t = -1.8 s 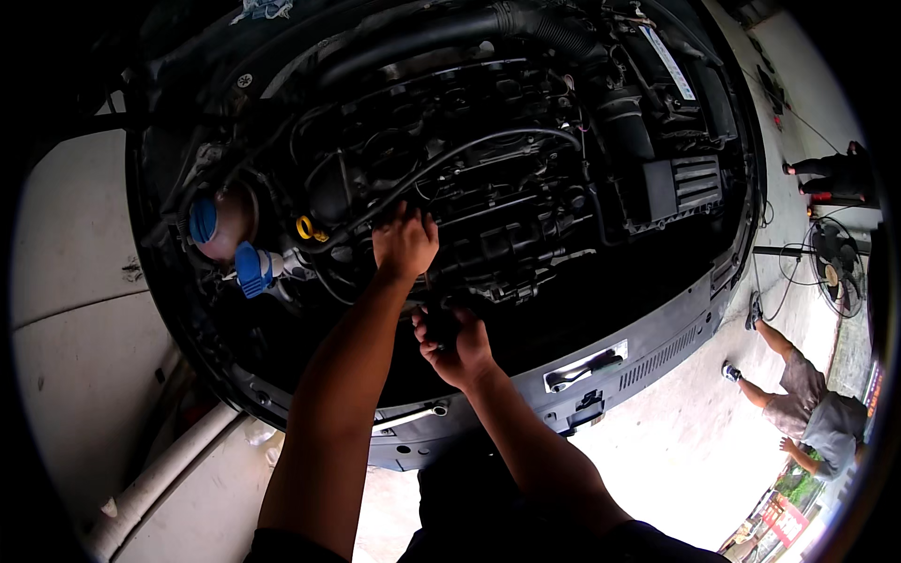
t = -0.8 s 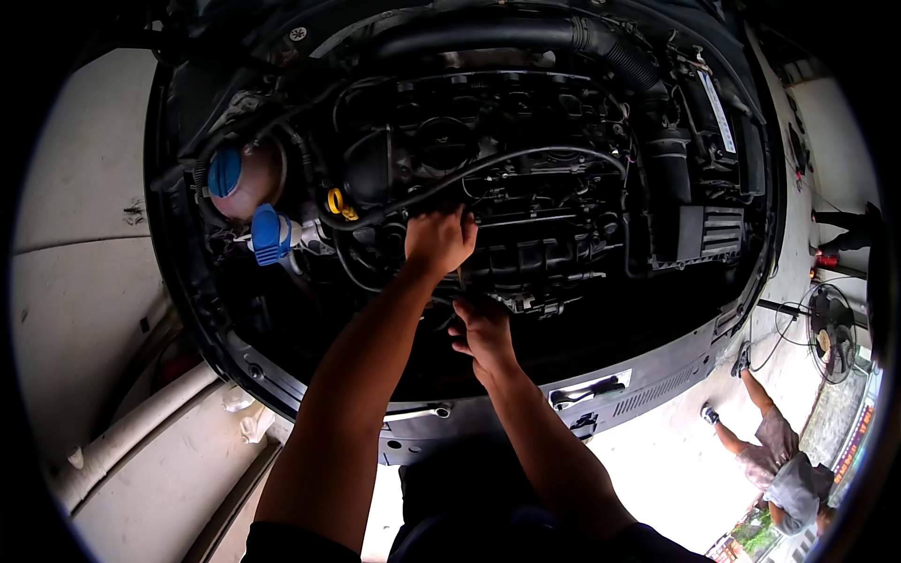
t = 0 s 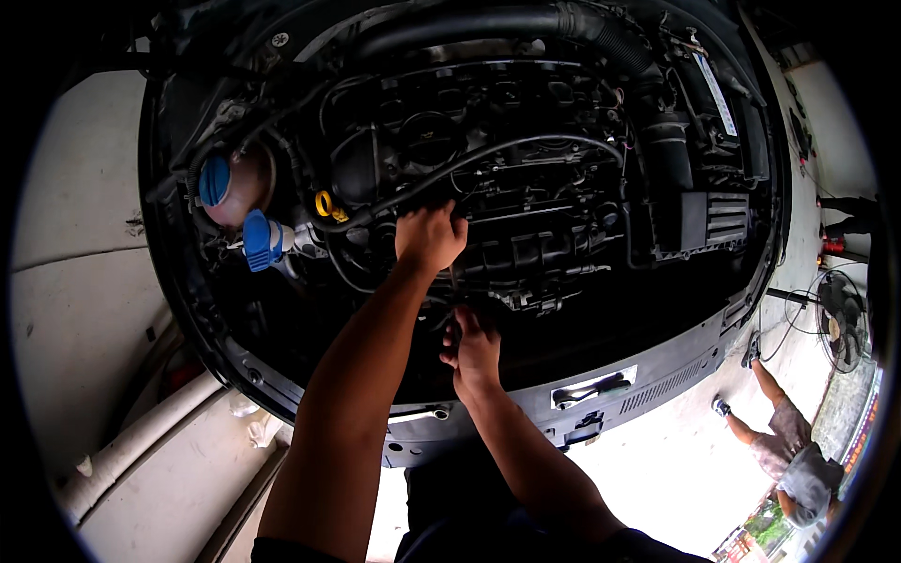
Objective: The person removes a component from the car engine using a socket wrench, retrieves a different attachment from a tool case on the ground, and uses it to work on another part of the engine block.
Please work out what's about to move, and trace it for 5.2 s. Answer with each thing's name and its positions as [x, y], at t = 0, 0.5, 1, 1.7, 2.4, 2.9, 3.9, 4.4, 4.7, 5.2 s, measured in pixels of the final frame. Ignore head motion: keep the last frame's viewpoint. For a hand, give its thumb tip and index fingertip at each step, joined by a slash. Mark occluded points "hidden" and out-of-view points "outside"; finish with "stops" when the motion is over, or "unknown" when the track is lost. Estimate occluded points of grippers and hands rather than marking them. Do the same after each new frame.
black-handled socket driver with long steel shaft: [459, 293] [468, 281] [464, 274] [463, 270] [460, 278] [466, 269] [459, 271] [457, 281] [462, 284] [472, 316]
left hand: [457, 218]/[449, 209] [451, 202]/[444, 198] [443, 198]/[446, 190] [440, 192]/[442, 186] [440, 197]/[443, 191] [440, 198]/[445, 193] [448, 191]/[454, 183] stops
right hand: [464, 308]/[455, 309] [495, 300]/[478, 302] [458, 311]/[476, 297] [465, 311]/[478, 298] [459, 312]/[477, 299] [467, 314]/[485, 301] [460, 315]/[476, 304] [460, 323]/[477, 308] [465, 328]/[479, 313] [480, 363]/[488, 346]

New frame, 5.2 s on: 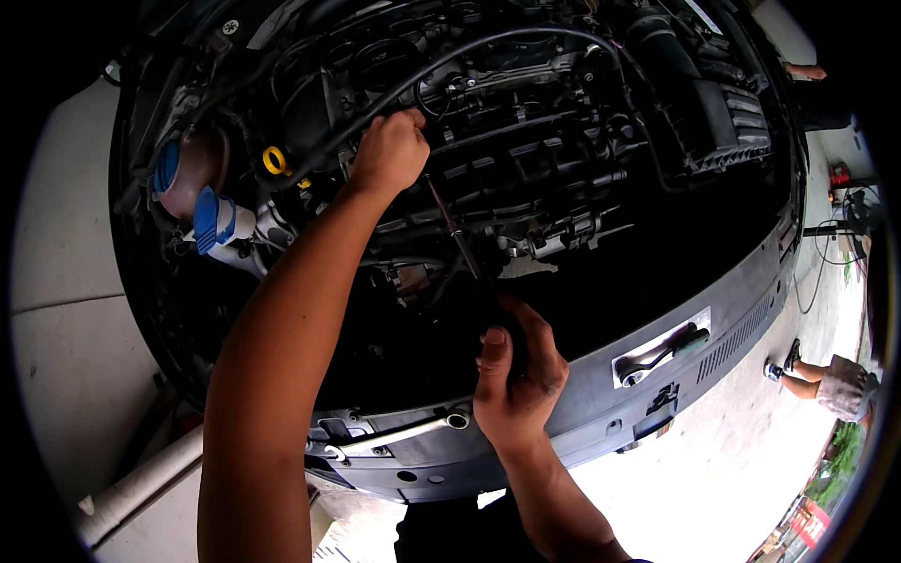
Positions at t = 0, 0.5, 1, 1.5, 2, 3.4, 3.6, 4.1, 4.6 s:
black-handled socket driver with long steel shaft: [474, 273] [456, 383] [444, 555] [428, 555] [448, 524] [471, 485] [467, 482] [477, 480] [478, 481]
small steel socket: hidden [375, 255] [382, 456] [370, 505] [365, 528] hidden hidden hidden hidden
left hand: [409, 130]/[419, 125] [348, 231]/[387, 233] [372, 466]/[409, 457] [351, 484]/[386, 483] [365, 531]/[370, 522] [386, 418]/[391, 426] [389, 417]/[392, 426] [383, 417]/[394, 423] [376, 429]/[383, 432]
right hand: [492, 328]/[502, 301] [509, 468]/[519, 436] [454, 537]/[450, 516] [445, 538]/[450, 535] [453, 537]/[468, 543] [470, 491]/[477, 500] [466, 488]/[473, 497] [474, 484]/[479, 492] [474, 490]/[479, 493]

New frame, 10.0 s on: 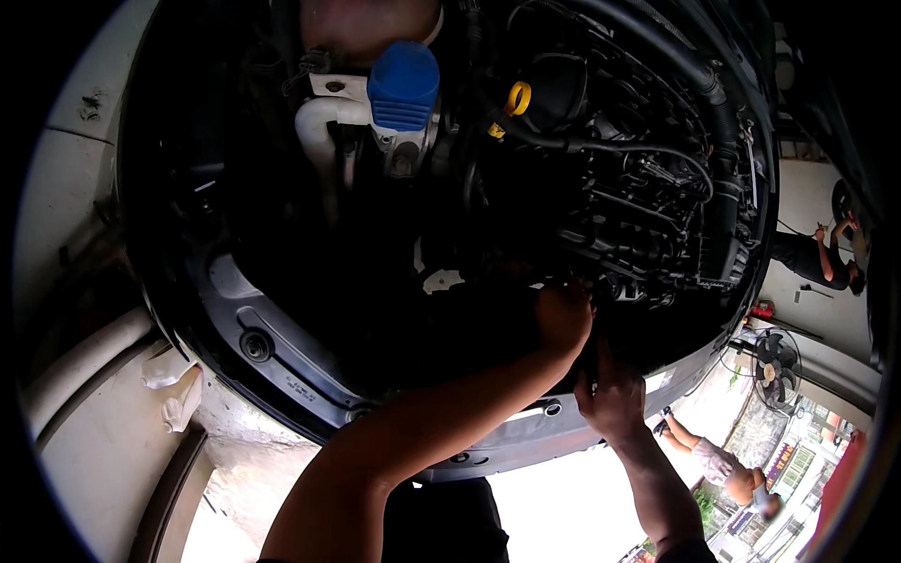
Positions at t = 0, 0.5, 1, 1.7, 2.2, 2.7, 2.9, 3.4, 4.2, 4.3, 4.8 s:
black-handled socket driver with long steel shaft: [590, 349] [586, 319] [584, 310] [581, 296] [560, 320] [559, 319] [558, 318] [557, 318] [574, 303] stops
ratchet wrench with dark green grip: [614, 391] [611, 362] [624, 357] [650, 347] [698, 355] [761, 340] [760, 344] [693, 344] [611, 331] [618, 329] [645, 334]
left hand: [577, 275]/[587, 287] [575, 260]/[585, 275] [575, 257]/[584, 272] [562, 261]/[576, 285] [541, 269]/[546, 281] [487, 277]/[510, 280] [526, 276]/[550, 294] [552, 268]/[565, 290] [562, 274]/[571, 280] [567, 272]/[582, 273] [579, 282]/[579, 282]
right hand: [582, 377]/[600, 331] [580, 354]/[597, 310] [579, 338]/[589, 299] [577, 354]/[598, 285] [646, 296]/[618, 312] [641, 293]/[613, 298] [623, 317]/[609, 315] [628, 306]/[629, 306] [588, 313]/[586, 296] [594, 310]/[593, 292] [591, 315]/[596, 304]

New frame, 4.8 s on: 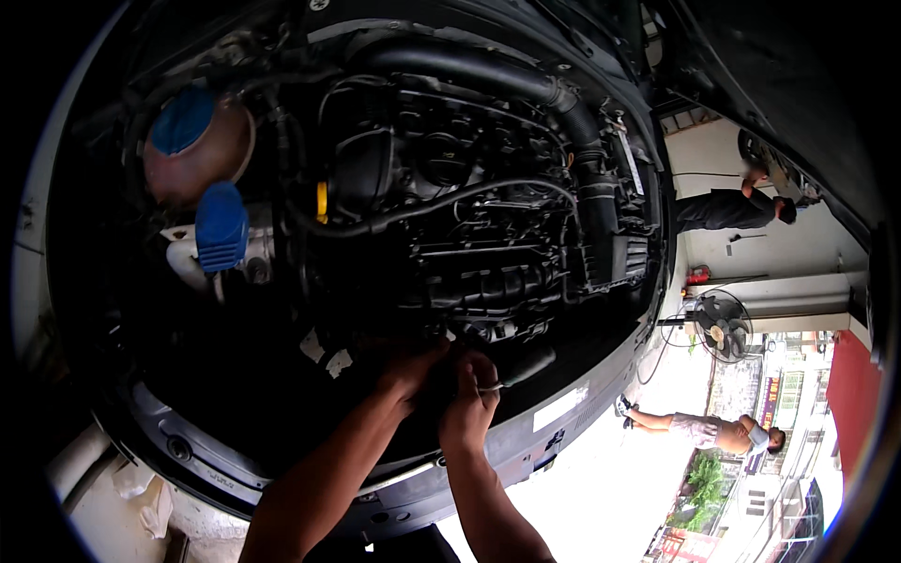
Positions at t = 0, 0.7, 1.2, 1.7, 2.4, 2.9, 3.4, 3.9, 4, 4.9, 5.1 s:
black-handled socket driver with long steel shaft: [450, 360] [449, 359] [439, 354] hidden hidden hidden [453, 383] [458, 370] [454, 373] [455, 365] [462, 364]
ratchet wrench with dark green grip: [512, 377] [443, 398] [419, 414] [503, 418] [505, 428] [498, 425] [491, 422] [532, 406] [526, 407] [525, 412] [530, 388]
left hand: [448, 341]/[452, 340] [443, 351]/[447, 352] [442, 358]/[448, 357] [436, 364]/[442, 359] [431, 373]/[433, 363] [429, 370]/[433, 364] [451, 363]/[452, 360] [462, 361]/[461, 354] [458, 359]/[459, 354] [462, 357]/[462, 342] [462, 358]/[466, 348]
right hand: [467, 368]/[471, 356] [454, 368]/[456, 348] [438, 374]/[454, 349] [442, 394]/[454, 373] [454, 404]/[436, 409] [447, 412]/[437, 414] [445, 411]/[444, 406] [466, 390]/[465, 385] [464, 390]/[465, 382] [485, 378]/[482, 367] [500, 376]/[517, 364]

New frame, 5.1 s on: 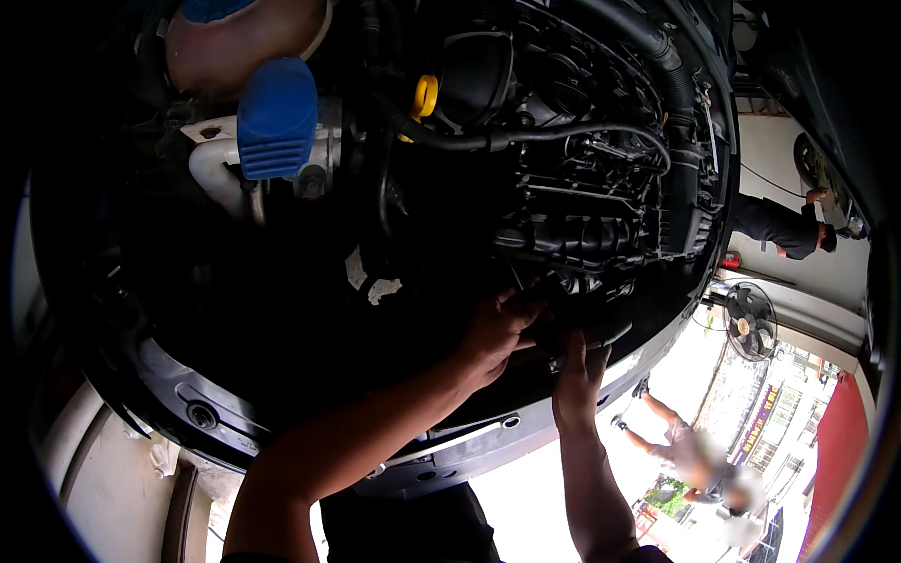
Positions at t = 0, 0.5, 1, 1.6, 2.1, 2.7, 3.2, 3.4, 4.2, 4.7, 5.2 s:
black-handled socket driver with long steel shaft: [534, 310] [532, 314] [530, 307] [520, 308] [522, 315] [518, 302] [512, 311] stops
ratchet wrench with dark green grip: [594, 345] [568, 361] [573, 416] [559, 411] [571, 403] stops
left hand: [539, 305]/[542, 293] [538, 299]/[536, 284] [525, 286]/[537, 279] [522, 284]/[531, 283] [440, 206]/[451, 206] [438, 167]/[438, 172] [432, 170]/[430, 174] [429, 169]/[427, 171] [423, 160]/[420, 159] [425, 159]/[420, 158] [429, 167]/[423, 165]
right hand: [574, 330]/[587, 317] [555, 363]/[550, 363] [541, 434]/[544, 420] [545, 440]/[569, 401] [524, 325]/[525, 321] [507, 328]/[515, 308] [494, 327]/[492, 316] [514, 329]/[496, 318] [510, 315]/[495, 298] [508, 317]/[492, 305] [518, 320]/[506, 305]

